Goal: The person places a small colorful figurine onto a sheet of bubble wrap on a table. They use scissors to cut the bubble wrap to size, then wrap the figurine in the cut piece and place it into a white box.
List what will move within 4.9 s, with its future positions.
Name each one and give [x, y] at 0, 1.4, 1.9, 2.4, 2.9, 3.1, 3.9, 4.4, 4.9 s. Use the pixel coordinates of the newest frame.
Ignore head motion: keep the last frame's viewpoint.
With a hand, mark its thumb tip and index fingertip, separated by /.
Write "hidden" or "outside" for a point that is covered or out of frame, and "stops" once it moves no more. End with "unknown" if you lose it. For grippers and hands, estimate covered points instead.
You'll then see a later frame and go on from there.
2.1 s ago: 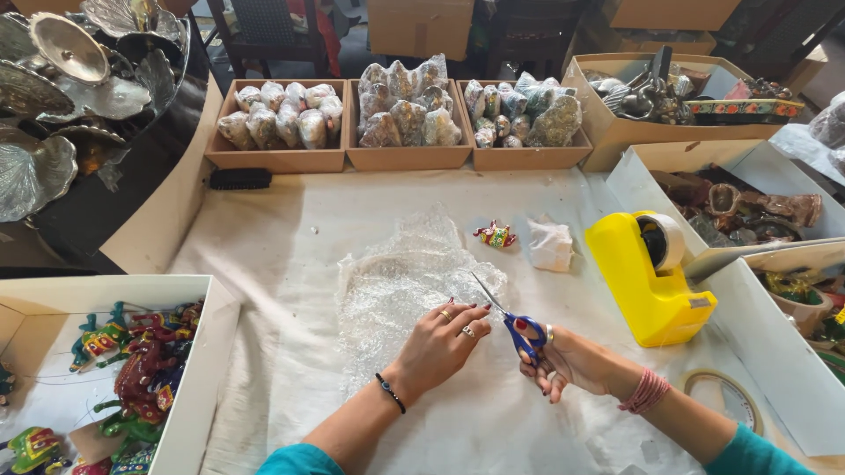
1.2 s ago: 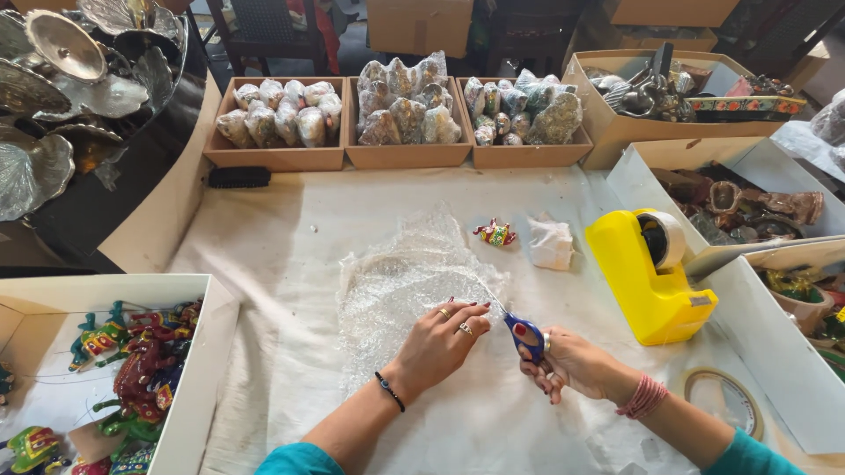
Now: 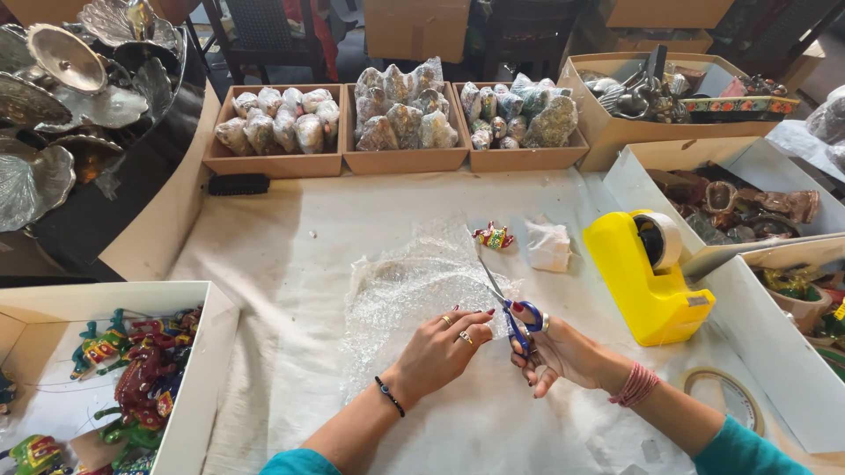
blue-handled scissors: [508, 307] [507, 306] [507, 297] [508, 296] [508, 286] [507, 289] [502, 287] [500, 278] [499, 270]
clear bubble wrap sheet: [412, 296] [415, 296] [417, 299] [421, 301] [423, 302] [424, 304] [427, 306] [432, 309] [436, 311]
left hand: [482, 339]/[481, 334] [483, 341]/[482, 339] [485, 348]/[485, 343] [485, 348]/[487, 344] [490, 356]/[490, 350] [490, 356]/[489, 350] [496, 363]/[493, 358] [500, 370]/[494, 365] [504, 379]/[500, 372]
right hand: [528, 309]/[522, 351] [527, 316]/[523, 340] [530, 307]/[522, 340] [532, 311]/[525, 332] [527, 292]/[528, 323] [523, 295]/[529, 322] [521, 298]/[521, 318] [518, 297]/[518, 317] [518, 278]/[517, 307]

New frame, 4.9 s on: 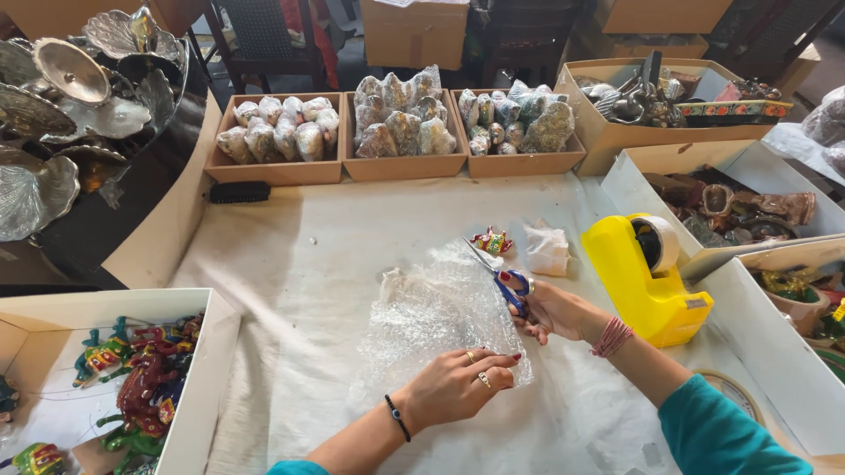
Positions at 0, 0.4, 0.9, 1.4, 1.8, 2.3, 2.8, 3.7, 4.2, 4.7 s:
blue-handled scissors: [499, 277] [489, 278] [488, 276] [491, 290] [487, 292] stops
clear bubble wrap sheet: [437, 319] [425, 321] [443, 331] [443, 331] [455, 340] [458, 341] [454, 347] [459, 350] [458, 353] [446, 356]
left hand: [506, 385]/[501, 379] [504, 392]/[499, 356] [489, 330]/[454, 277] [422, 224]/[424, 215] [456, 260]/[455, 253] [458, 260]/[457, 252] [461, 268]/[464, 241] [468, 273]/[469, 243] [478, 283]/[481, 253] [480, 289]/[486, 261]
right hand: [518, 285]/[517, 314] [503, 295]/[510, 311] [501, 298]/[510, 315] [503, 314]/[500, 325] [498, 315]/[498, 326] [503, 319]/[514, 322] [506, 326]/[508, 331] [502, 325]/[513, 327] stops

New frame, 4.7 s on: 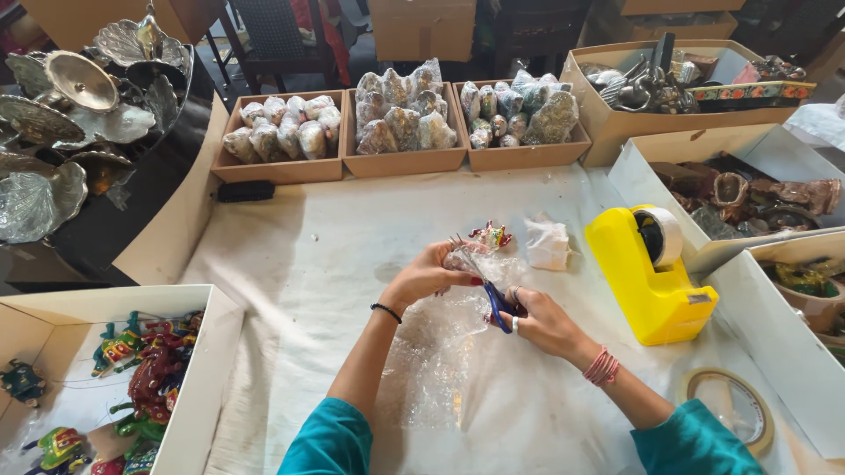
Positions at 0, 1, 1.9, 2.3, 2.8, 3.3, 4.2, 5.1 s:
blue-handled scissors: [488, 288] [489, 288] [491, 288] [502, 287] [521, 293] [475, 355] [478, 331] [507, 307]
clear bubble wrap sheet: [440, 346] [436, 350] [436, 344] [440, 348] [446, 345] [445, 361] [428, 356] [442, 325]
small bubble wrap offcut: hidden hidden hidden [465, 266] [464, 257] [476, 263] [98, 381] [98, 381]
left hand: [477, 280]/[484, 252] [484, 290]/[494, 259] [473, 271]/[483, 230] [480, 276]/[481, 278] [462, 262]/[467, 257] [490, 266]/[469, 246] [156, 250]/[105, 272] [420, 364]/[423, 301]
right hand: [500, 316]/[514, 316] [502, 316]/[515, 316] [506, 310]/[514, 324] [526, 303]/[514, 325] [517, 317]/[506, 297] [482, 390]/[492, 353] [478, 372]/[498, 338] [505, 342]/[504, 332]

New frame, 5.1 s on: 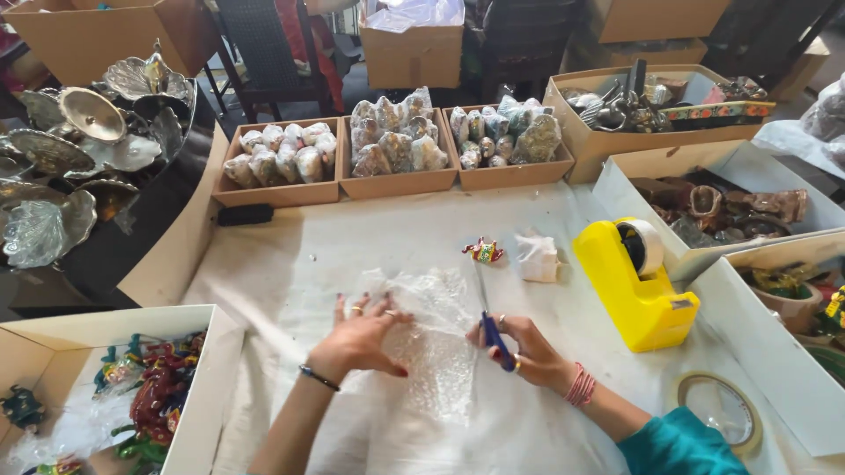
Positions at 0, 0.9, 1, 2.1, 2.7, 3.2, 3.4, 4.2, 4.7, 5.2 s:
blue-handled scissors: [487, 321] [477, 320] [477, 318] [469, 330] [480, 303] [527, 352] [523, 348] [513, 354] [504, 342] [495, 348]
clear bubble wrap sheet: [425, 340] [405, 352] [404, 352] [385, 323] [404, 298] [403, 293] [404, 294] [396, 296] stops
left hand: [405, 380]/[408, 318] [430, 347]/[416, 308] [431, 323]/[409, 293] [437, 325]/[399, 256] [472, 327]/[437, 277] [472, 337]/[436, 277] [474, 340]/[436, 278] [457, 319]/[453, 314] [462, 322]/[455, 323] [464, 322]/[454, 324]
right hand: [486, 354]/[486, 345] [479, 354]/[482, 332] [478, 351]/[482, 334] [476, 363]/[470, 324] [481, 335]/[488, 321] [535, 358]/[568, 386] [527, 357]/[561, 390] [523, 365]/[545, 394] [529, 345]/[525, 373] [509, 364]/[522, 388]

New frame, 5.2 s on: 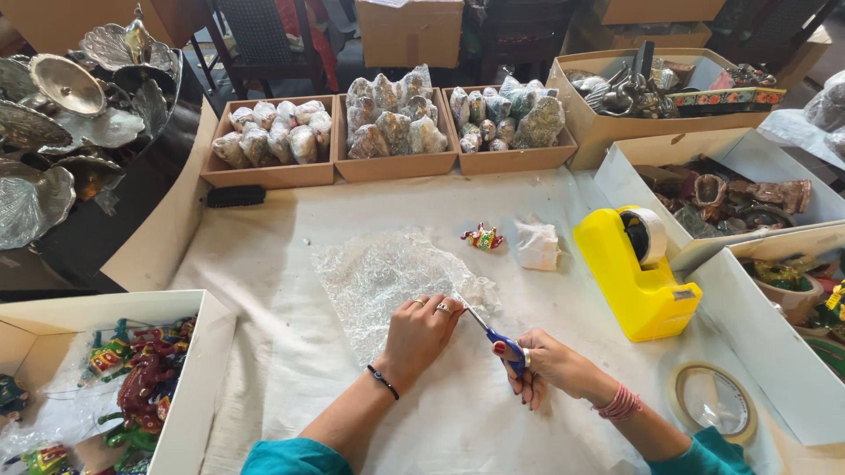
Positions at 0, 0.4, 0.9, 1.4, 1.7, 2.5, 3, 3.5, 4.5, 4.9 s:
blue-handled scissors: [492, 335] [500, 327] [491, 331] [496, 328] [495, 332] [496, 329] [501, 330] [503, 327] stops
left hand: [462, 309]/[452, 310] [464, 312]/[457, 310] [460, 310]/[458, 308] [459, 307]/[456, 305] [461, 309]/[457, 305] [468, 319]/[464, 312] [463, 309]/[456, 307] [469, 320]/[467, 314] stops
right hand: [506, 351]/[518, 375] [513, 326]/[521, 365] [502, 339]/[521, 372] [519, 328]/[499, 384] [509, 334]/[509, 374] [509, 331]/[513, 374] [512, 339]/[527, 376] [514, 333]/[530, 372] [510, 343]/[528, 369] [520, 334]/[533, 372]

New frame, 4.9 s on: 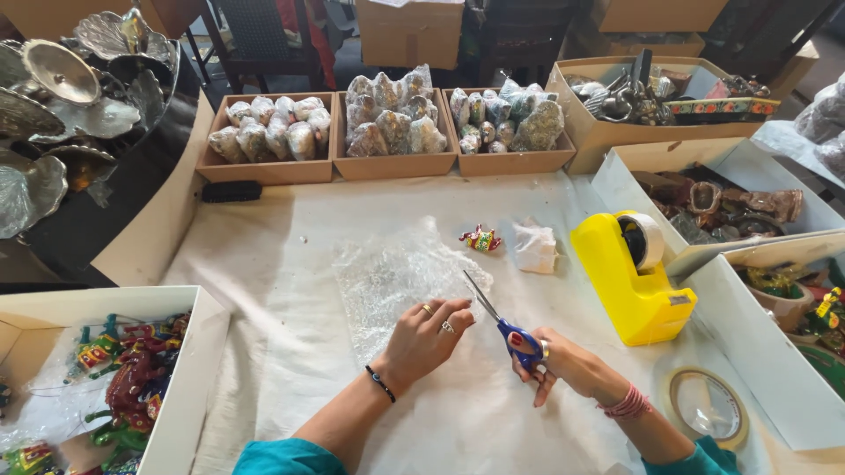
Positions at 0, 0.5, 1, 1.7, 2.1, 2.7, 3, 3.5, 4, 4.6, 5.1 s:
blue-handled scissors: [504, 326] [501, 330] [508, 321] [499, 317] [507, 306] [499, 312] stops
clear bubble wrap sheet: [403, 284] [406, 285] [413, 284] [412, 287] [423, 295] [428, 338] [435, 344] [433, 355] [431, 347] [423, 346] [413, 309]
left hand: [467, 321]/[464, 318] [471, 328]/[467, 325] [473, 331]/[475, 326] [482, 347]/[477, 339] [443, 313]/[434, 297] [481, 290]/[467, 277] [482, 279]/[472, 280] [483, 281]/[481, 283] [477, 271]/[473, 273] [476, 271]/[473, 272] [484, 325]/[453, 289]
right hand: [517, 335]/[529, 373] [511, 347]/[506, 361] [518, 333]/[523, 369] [511, 343]/[514, 355] [522, 333]/[538, 320] [516, 341]/[532, 329] [517, 340]/[536, 329] [513, 335]/[536, 325] [521, 336]/[539, 339] [512, 328]/[537, 325] [509, 332]/[529, 341]

